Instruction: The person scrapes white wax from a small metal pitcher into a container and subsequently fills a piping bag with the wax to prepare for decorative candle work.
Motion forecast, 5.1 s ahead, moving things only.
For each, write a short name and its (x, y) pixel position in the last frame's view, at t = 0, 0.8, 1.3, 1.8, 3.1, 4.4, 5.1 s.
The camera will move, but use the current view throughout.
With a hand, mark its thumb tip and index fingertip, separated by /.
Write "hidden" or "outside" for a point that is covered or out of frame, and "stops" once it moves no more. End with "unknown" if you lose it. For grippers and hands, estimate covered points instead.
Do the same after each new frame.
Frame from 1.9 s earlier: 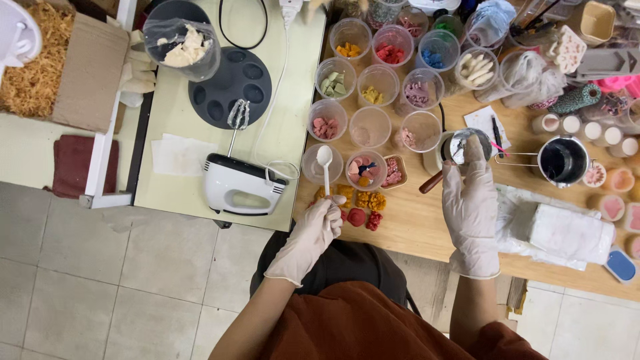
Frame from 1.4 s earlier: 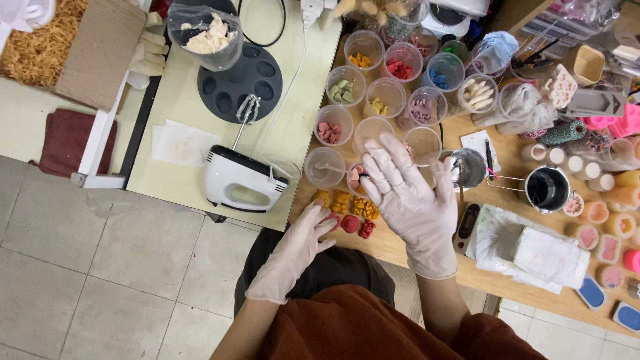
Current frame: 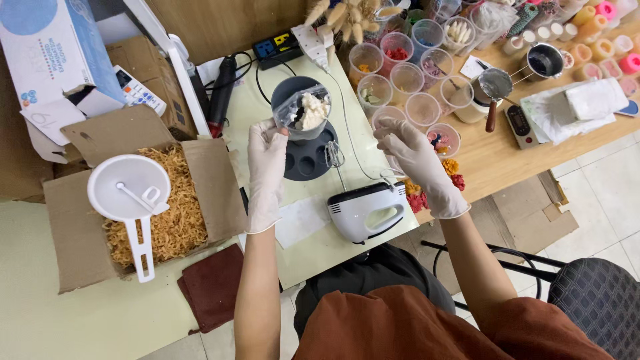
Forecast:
white hand mixer: (367, 212) (367, 212) (377, 198) (376, 204) (389, 199) (344, 181) (188, 262)
metal beater whisk: (335, 159) (335, 159) (346, 149) (399, 95) (497, 59) stops
white paper tissue: (302, 220) (302, 220) (302, 220) (302, 220) (302, 220) (302, 220) (316, 242)
clear piping bag of white wax: (305, 112) (293, 88) stops
left hand: (285, 133)/(279, 124) (278, 136)/(268, 136) (382, 204)/(341, 185) (378, 210)/(336, 194) (374, 216)/(325, 197) (342, 215)/(322, 199) (238, 272)/(222, 257)
right hand: (385, 136)/(378, 120) (369, 147)/(362, 139) (351, 174)/(356, 177) (408, 123)/(400, 130) (459, 121)/(448, 116) (363, 214)/(351, 194) (327, 225)/(322, 215)

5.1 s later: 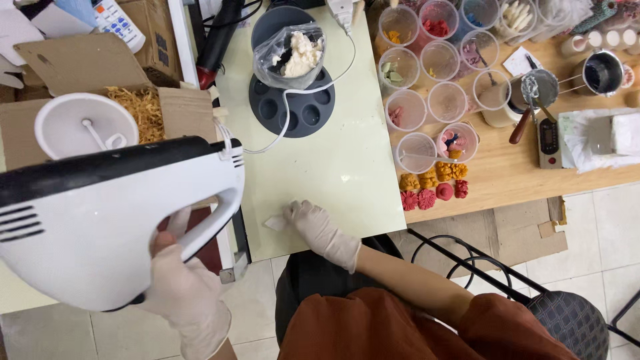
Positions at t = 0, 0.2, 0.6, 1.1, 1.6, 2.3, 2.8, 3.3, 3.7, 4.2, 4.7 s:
white hand mixer: (115, 220) (84, 210) (82, 199) (106, 197) (86, 197) (84, 176) (123, 198) (145, 220) (138, 197) (188, 208) (192, 202)
white paper tissue: (277, 222) (261, 159) (301, 180) (270, 140) (288, 182) (343, 245) (393, 272) (339, 55) (330, 164) (357, 51) (367, 166)
left hand: (173, 243)/(160, 222) (140, 242)/(132, 229) (156, 224)/(135, 206) (168, 232)/(163, 205) (142, 234)/(123, 219) (158, 212)/(110, 192) (173, 220)/(140, 203) (187, 215)/(156, 198) (198, 215)/(171, 198) (210, 216)/(185, 200) (221, 218)/(199, 201)
right hand: (294, 209)/(293, 196) (280, 162)/(262, 152) (317, 191)/(302, 186) (282, 145)/(279, 147) (312, 178)/(304, 177) (348, 237)/(346, 229) (384, 258)/(386, 254) (354, 59)/(352, 53) (354, 186)/(345, 181) (372, 52)/(369, 49) (380, 188)/(376, 177)

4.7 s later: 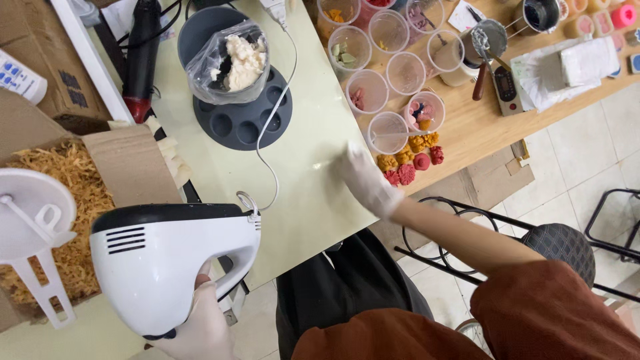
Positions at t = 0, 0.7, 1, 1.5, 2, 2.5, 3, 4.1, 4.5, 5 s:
white hand mixer: (170, 265) (249, 221) (249, 214) (249, 211) (224, 202) (224, 202) (224, 202) (224, 202) hidden hidden
white paper tissue: (343, 165) (404, 243) (359, 195) (308, 142) stops
clear piping bag of white wax: (230, 63) (230, 63) (230, 63) (230, 63) (212, 69) (200, 31) outside (634, 87) outside outside
left hand: (207, 267)/(177, 256) (243, 235)/(227, 226) (244, 217)/(228, 212) (238, 192)/(181, 210) (195, 98)/(192, 108) (145, 18)/(138, 40) unknown
right hand: (358, 176)/(351, 165) (399, 232)/(392, 232) (377, 198)/(366, 195) (306, 100)/(291, 77) (256, 58)/(249, 54) (242, 2)/outside outside (628, 96)/(626, 81) outside outside

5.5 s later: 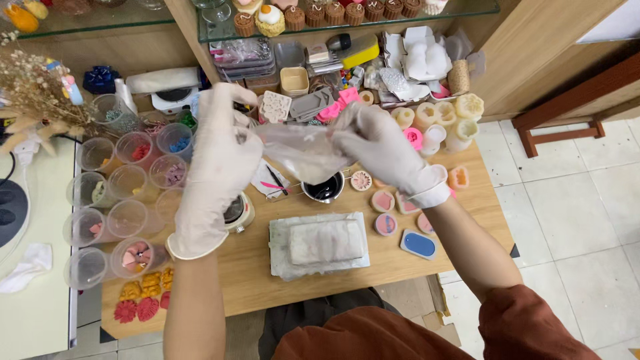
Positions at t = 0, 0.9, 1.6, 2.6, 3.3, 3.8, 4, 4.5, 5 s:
clear piping bag of white wax: (303, 150) (343, 125) (343, 172) (333, 177) (329, 173) (316, 159) (321, 157) (327, 164) (319, 169)
left hand: (264, 148)/(263, 116) (359, 133)/(360, 119) (333, 114)/(346, 109) (328, 95)/(335, 112) (336, 82)/(341, 101) (336, 100)/(343, 93) (329, 91)/(347, 84) (336, 89)/(350, 76) (340, 111)/(362, 109)
right hand: (332, 142)/(335, 140) (346, 161)/(335, 115) (311, 138)/(307, 142) (304, 151)/(306, 149) (312, 148)/(319, 165) (332, 122)/(316, 108) (322, 118)/(309, 85) (331, 110)/(330, 129) (337, 118)/(320, 142)

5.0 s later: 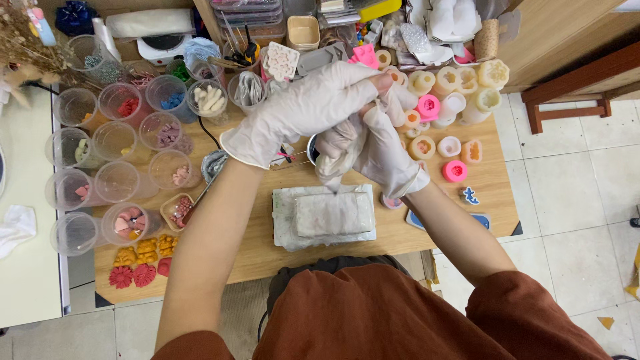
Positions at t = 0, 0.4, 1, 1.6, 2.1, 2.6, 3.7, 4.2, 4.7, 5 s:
clear piping bag of white wax: (340, 152) (350, 155) (339, 182) (359, 150) (367, 125) (357, 170) (362, 150) (364, 137) (349, 137) (351, 149)
left hand: (380, 89)/(403, 89) (378, 64)/(374, 93) (378, 59)/(366, 98) (346, 97)/(340, 37) (394, 189)/(398, 117) (387, 117)/(404, 114) (367, 160)/(369, 135) (365, 131)/(382, 112) (355, 128)/(366, 120) (363, 134)/(373, 124)
right hand: (369, 95)/(344, 120) (339, 123)/(338, 128) (324, 130)/(344, 145) (366, 117)/(341, 129) (376, 112)/(347, 106) (374, 122)/(356, 135) (351, 150)/(367, 139) (368, 146)/(353, 126) (348, 151)/(336, 134) (350, 162)/(353, 174)

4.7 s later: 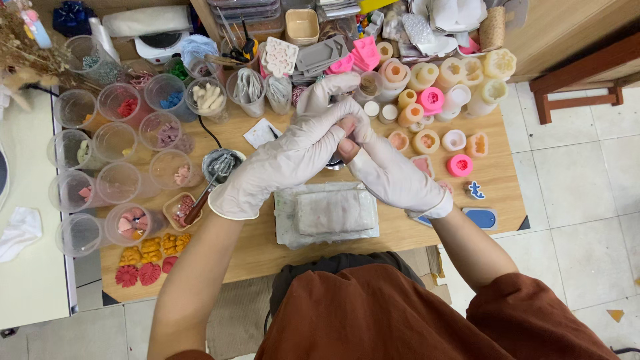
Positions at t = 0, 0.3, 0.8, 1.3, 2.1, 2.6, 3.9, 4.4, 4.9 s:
clear piping bag of white wax: (345, 135) (348, 147) (331, 161) (330, 178) (334, 151) (363, 123) (357, 200) (336, 223) (341, 221)
left hand: (351, 126)/(362, 118) (360, 132)/(369, 121) (359, 92)/(375, 94) (360, 89)/(375, 72) (328, 83)/(340, 61) (374, 90)/(394, 77) (330, 138)/(322, 174) (325, 206)/(308, 241) (313, 190)/(302, 227)
right hand: (345, 150)/(332, 131) (347, 161)/(351, 173) (351, 119)/(345, 139) (358, 115)/(357, 144) (351, 117)/(321, 114) (393, 92)/(361, 94) (358, 168)/(326, 172) (343, 232)/(339, 239) (366, 221)/(369, 230)

